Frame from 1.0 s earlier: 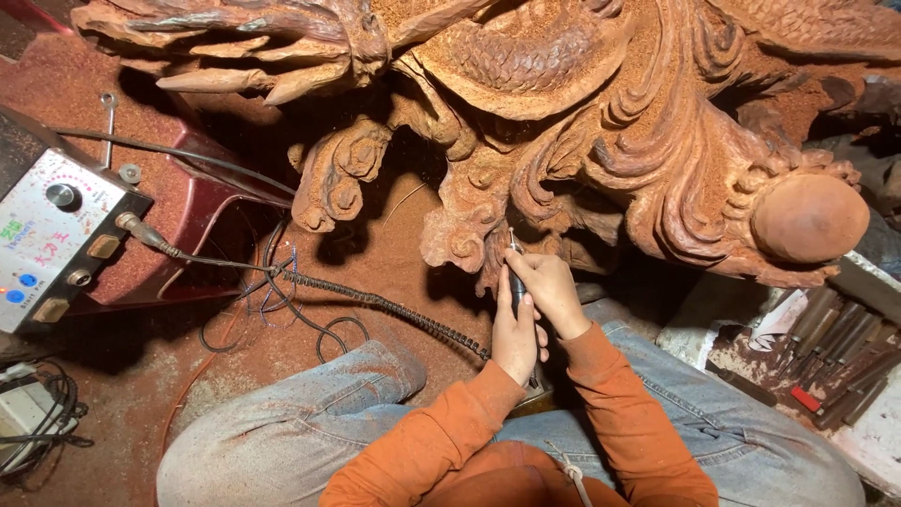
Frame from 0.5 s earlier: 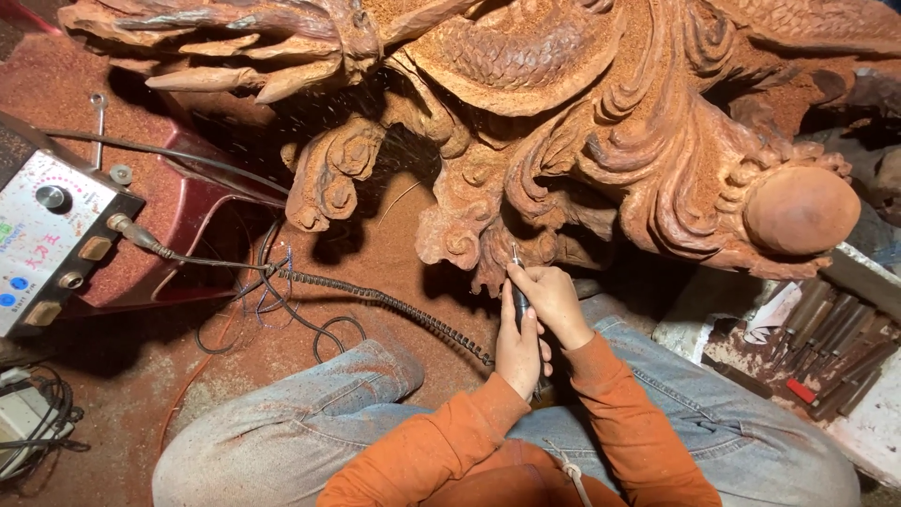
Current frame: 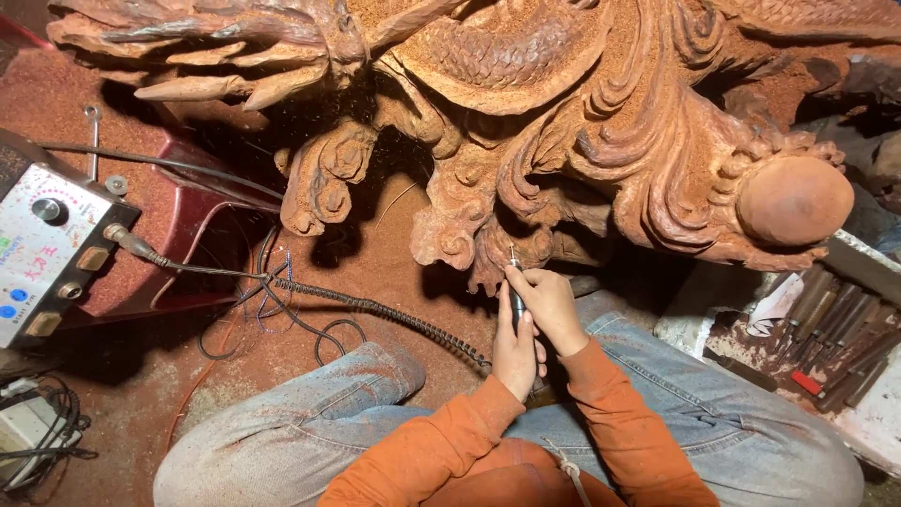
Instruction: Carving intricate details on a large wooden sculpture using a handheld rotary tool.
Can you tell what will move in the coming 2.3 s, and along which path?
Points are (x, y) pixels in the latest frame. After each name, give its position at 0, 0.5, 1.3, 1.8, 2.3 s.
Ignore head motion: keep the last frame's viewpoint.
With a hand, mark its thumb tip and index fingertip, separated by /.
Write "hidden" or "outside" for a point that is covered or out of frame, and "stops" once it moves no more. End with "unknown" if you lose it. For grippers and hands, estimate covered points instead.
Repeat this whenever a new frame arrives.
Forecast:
right hand: (505, 269)/(512, 296) (505, 262)/(507, 284) (520, 273)/(527, 305) (517, 278)/(520, 303) (512, 279)/(526, 311)

